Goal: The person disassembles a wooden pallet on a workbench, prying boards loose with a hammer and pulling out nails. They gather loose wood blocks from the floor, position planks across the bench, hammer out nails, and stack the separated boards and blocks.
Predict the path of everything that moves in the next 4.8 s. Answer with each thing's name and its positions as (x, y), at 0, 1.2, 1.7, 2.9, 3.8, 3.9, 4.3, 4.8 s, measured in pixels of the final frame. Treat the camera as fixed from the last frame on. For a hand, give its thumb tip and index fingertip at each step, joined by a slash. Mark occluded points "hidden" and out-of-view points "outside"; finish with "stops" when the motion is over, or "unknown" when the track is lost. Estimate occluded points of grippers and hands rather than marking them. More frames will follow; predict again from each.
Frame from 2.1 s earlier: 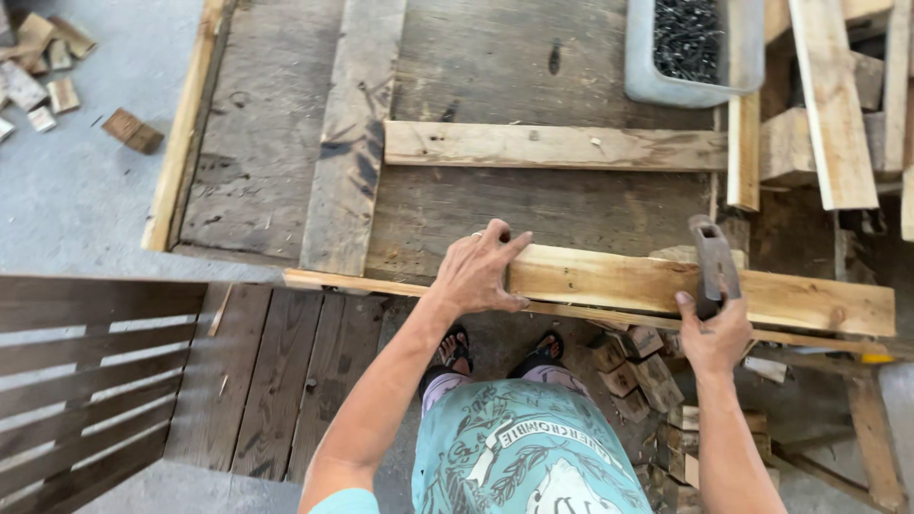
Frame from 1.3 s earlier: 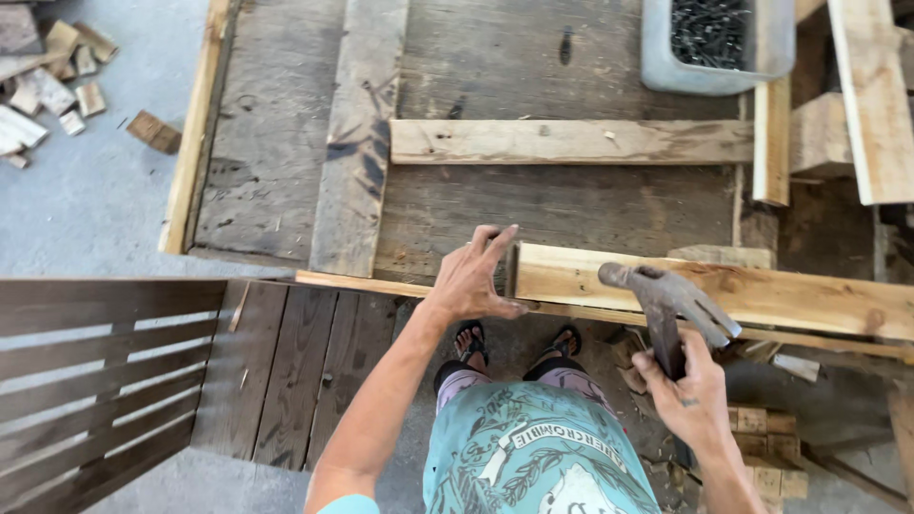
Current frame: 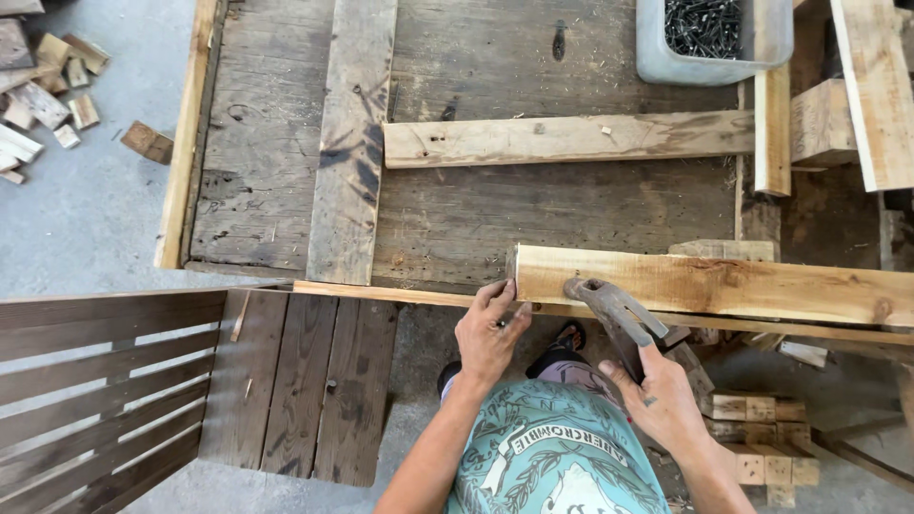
claw hammer: (621, 323) (609, 315) (606, 315) (603, 313) (627, 318) (635, 320) (638, 334) (673, 322)
long yellowish plank with knots: (717, 287) (717, 287) (717, 287) (717, 287) (717, 287) (717, 287) (719, 283) (693, 274)
small bunch of dark nails: (501, 324) (482, 337) (503, 363) (524, 299) (526, 300) (521, 296) (496, 257) (507, 248)
single dark nail: hidden (497, 335) hidden (559, 284) (562, 289) stops
left hand: (529, 309)/(513, 283) (490, 328)/(494, 310) (511, 356)/(513, 349) (548, 287)/(547, 279) (550, 294)/(554, 280) (545, 286)/(549, 267) (529, 259)/(520, 240) (538, 253)/(534, 242)
right hand: (604, 364)/(626, 326) (594, 355)/(616, 319) (590, 356)/(608, 323) (590, 360)/(606, 334) (612, 363)/(631, 336) (617, 367)/(632, 347) (619, 380)/(630, 367) (652, 372)/(658, 352)

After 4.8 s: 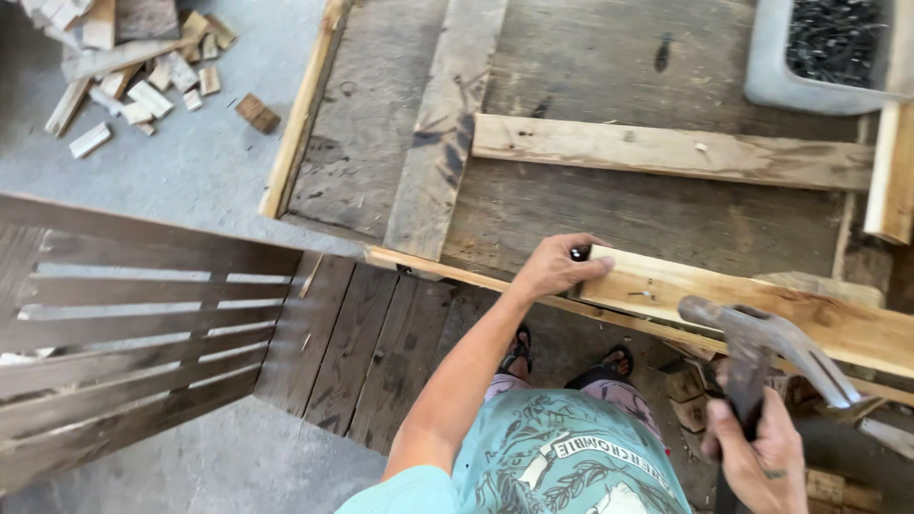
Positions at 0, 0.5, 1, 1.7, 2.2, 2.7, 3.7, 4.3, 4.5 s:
claw hammer: (748, 357) (778, 358) (705, 342) (726, 404) (647, 384) (645, 386) (728, 398) (719, 396) (718, 392)
long yellowish plank with knots: (778, 313) (815, 324) (815, 328) (818, 331) (817, 331) (816, 331) (809, 330) stops
small bunch of dark nails: (578, 253) (580, 256) (574, 261) hidden hidden hidden (571, 280) stops
left hand: (610, 262)/(607, 252) (612, 265)/(610, 252) (607, 267)/(605, 253) (595, 320)/(613, 249) (591, 318)/(611, 253) (591, 317)/(613, 251) (579, 313)/(596, 246) stops
right hand: (716, 405)/(726, 386) (755, 409)/(765, 386) (679, 386)/(702, 378) (689, 434)/(706, 429) (672, 428)/(683, 390) (671, 419)/(674, 376) (693, 423)/(718, 394) (686, 429)/(708, 402) (687, 426)/(709, 400)

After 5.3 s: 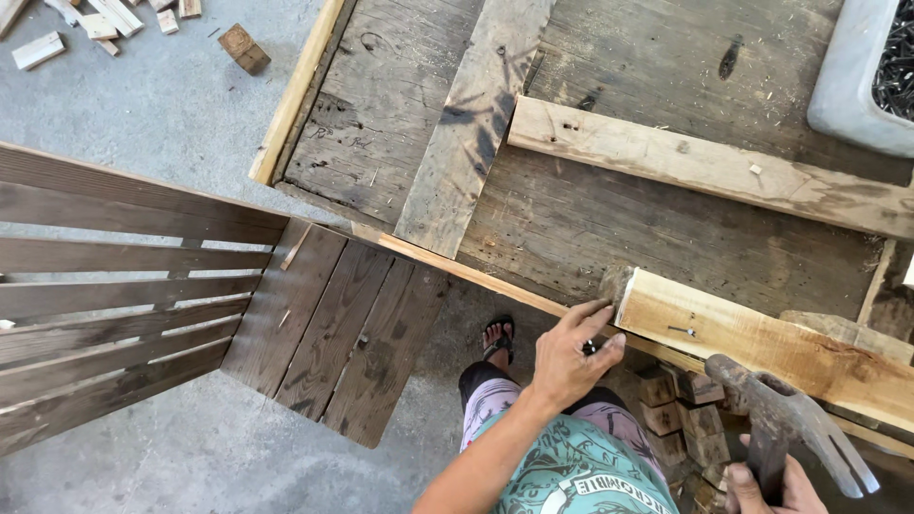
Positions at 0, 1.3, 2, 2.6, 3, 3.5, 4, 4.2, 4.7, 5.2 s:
claw hammer: (770, 435) (782, 455) (734, 427) outside (744, 389) (748, 379) (740, 381) outside (799, 430) (751, 412)
long yellowish plank with knots: (803, 357) (820, 379) (825, 381) (824, 377) (825, 376) (828, 377) (828, 374) (828, 374) (831, 376) (795, 368)
small bunch of dark nails: (590, 347) (600, 286) (604, 287) (605, 282) (607, 282) (611, 279) (608, 277) (609, 277) (611, 273) hidden
left hand: (623, 341)/(610, 307) (636, 298)/(623, 271) (639, 298)/(629, 272) (643, 293)/(628, 267) (642, 296)/(629, 270) (644, 291)/(631, 264) (641, 281)/(632, 262) (638, 285)/(630, 266) (641, 281)/(632, 265) (608, 271)/(611, 265)
right hand: (735, 467)/(749, 444) (738, 491)/(752, 460) (706, 450)/(731, 424) outside (716, 445)/(732, 435) (709, 433)/(725, 427) (710, 436)/(727, 419) outside (714, 426)/(725, 429) (704, 441)/(715, 442)

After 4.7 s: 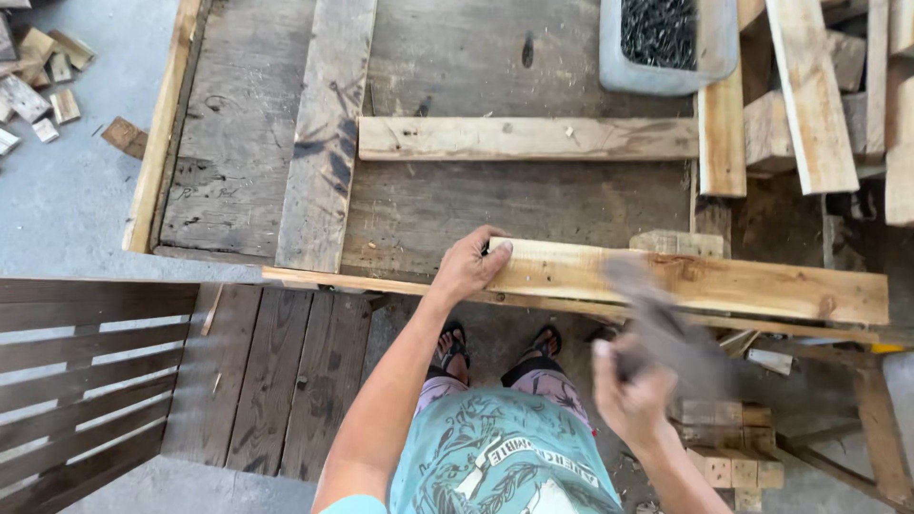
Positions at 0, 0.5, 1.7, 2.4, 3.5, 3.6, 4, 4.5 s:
claw hammer: (660, 331) (635, 331) (747, 303) (796, 308) (640, 281) (629, 332) (524, 358) (526, 372)
long yellowish plank with knots: (685, 281) (667, 285) (658, 293) (682, 298) (682, 284) stops
small bunch of dark nails: (486, 247) hidden (455, 252) (473, 249) (473, 229) hidden hidden hidden
left hand: (509, 246)/(504, 236) (489, 247)/(493, 242) (474, 246)/(477, 247) (490, 244)/(485, 243) (505, 232)/(497, 221) (543, 224)/(526, 216) (590, 266)/(556, 267) (590, 266)/(559, 265)
right hand: (598, 351)/(610, 351) (605, 369)/(616, 368) (718, 321)/(735, 328) (750, 324)/(749, 337) (621, 332)/(646, 291) (617, 371)/(627, 336) (564, 398)/(546, 360) (572, 399)/(553, 361)

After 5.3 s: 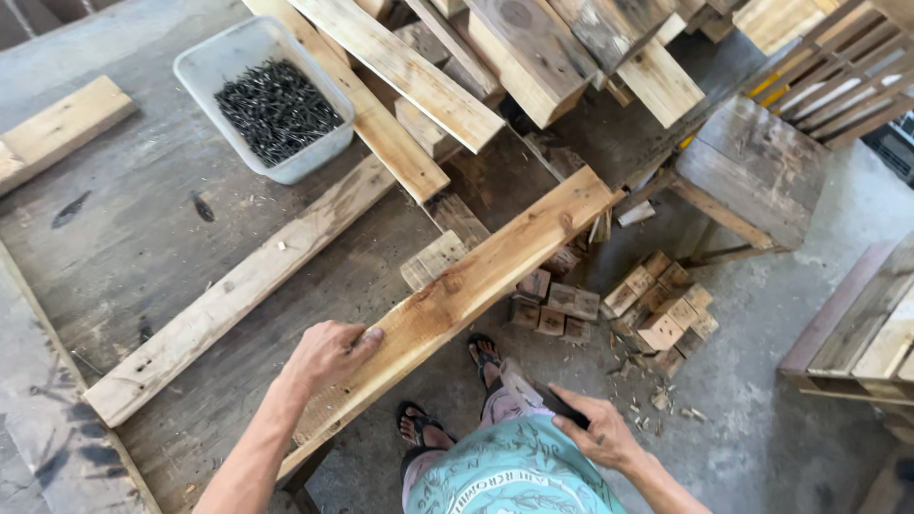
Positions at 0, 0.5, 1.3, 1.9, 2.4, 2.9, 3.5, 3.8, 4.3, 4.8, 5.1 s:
claw hammer: (538, 398) (540, 405) (474, 440) (417, 425) (426, 443) (472, 434) (590, 322) (627, 297) (635, 257) (645, 187) (548, 174)
long yellowish plank with knots: (457, 294) (474, 289) (473, 282) (473, 283) (474, 280) (458, 299) stops
left hand: (380, 336)/(359, 349) (387, 330)/(373, 339) (383, 327)/(378, 334) (382, 326)/(377, 335) (381, 328)/(378, 336) (376, 334)/(369, 343) (376, 335)/(362, 353) (376, 336)/(362, 351) (375, 335)/(358, 354) (376, 339)/(362, 353) (377, 338)/(366, 350)
right hand: (555, 423)/(552, 389) (557, 426)/(551, 391) (518, 445)/(490, 415) (466, 418)/(431, 402) (469, 435)/(437, 415) (506, 443)/(488, 414) (587, 348)/(580, 337) (625, 302)/(612, 305) (630, 253)/(618, 257) (628, 214)/(631, 205) (565, 187)/(566, 166)

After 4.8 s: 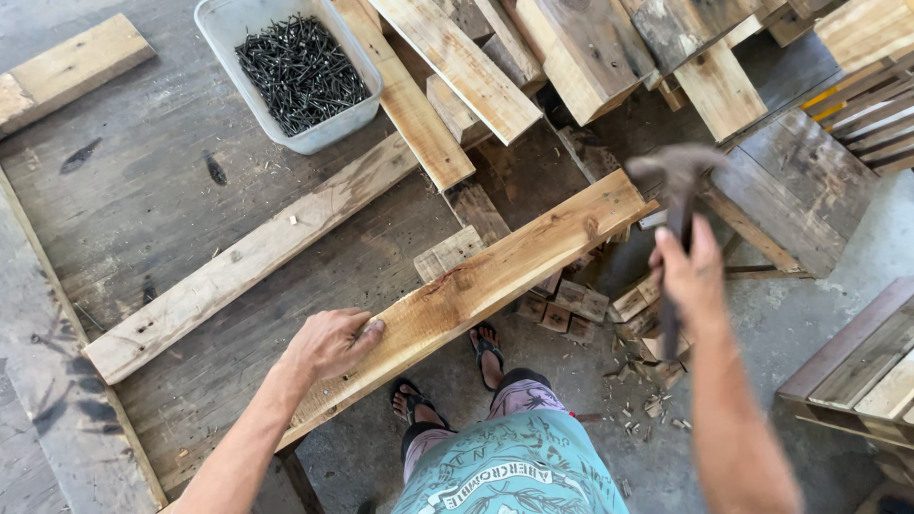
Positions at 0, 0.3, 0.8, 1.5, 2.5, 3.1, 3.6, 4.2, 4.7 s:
claw hammer: (678, 203) (577, 174) (570, 174) (577, 278) (468, 319) (414, 324) (360, 318) (357, 314) (389, 299)
small bunch of dark nails: hidden hidden hidden (258, 334) (296, 364) (291, 370) (296, 370) (282, 363) (301, 376)
left hand: (380, 325)/(365, 335) (381, 323)/(369, 333) (384, 323)/(374, 330) (270, 333)/(264, 312) (313, 345)/(303, 338) (303, 350)/(294, 346) (308, 350)/(300, 347) (290, 341)/(288, 331) (318, 352)/(305, 343)
right hand: (657, 229)/(661, 219) (594, 190)/(597, 167) (593, 198)/(596, 179) (568, 322)/(567, 299) (483, 375)/(477, 334) (440, 378)/(426, 331) (379, 369)/(364, 321) (395, 366)/(375, 313) (414, 359)/(396, 305)

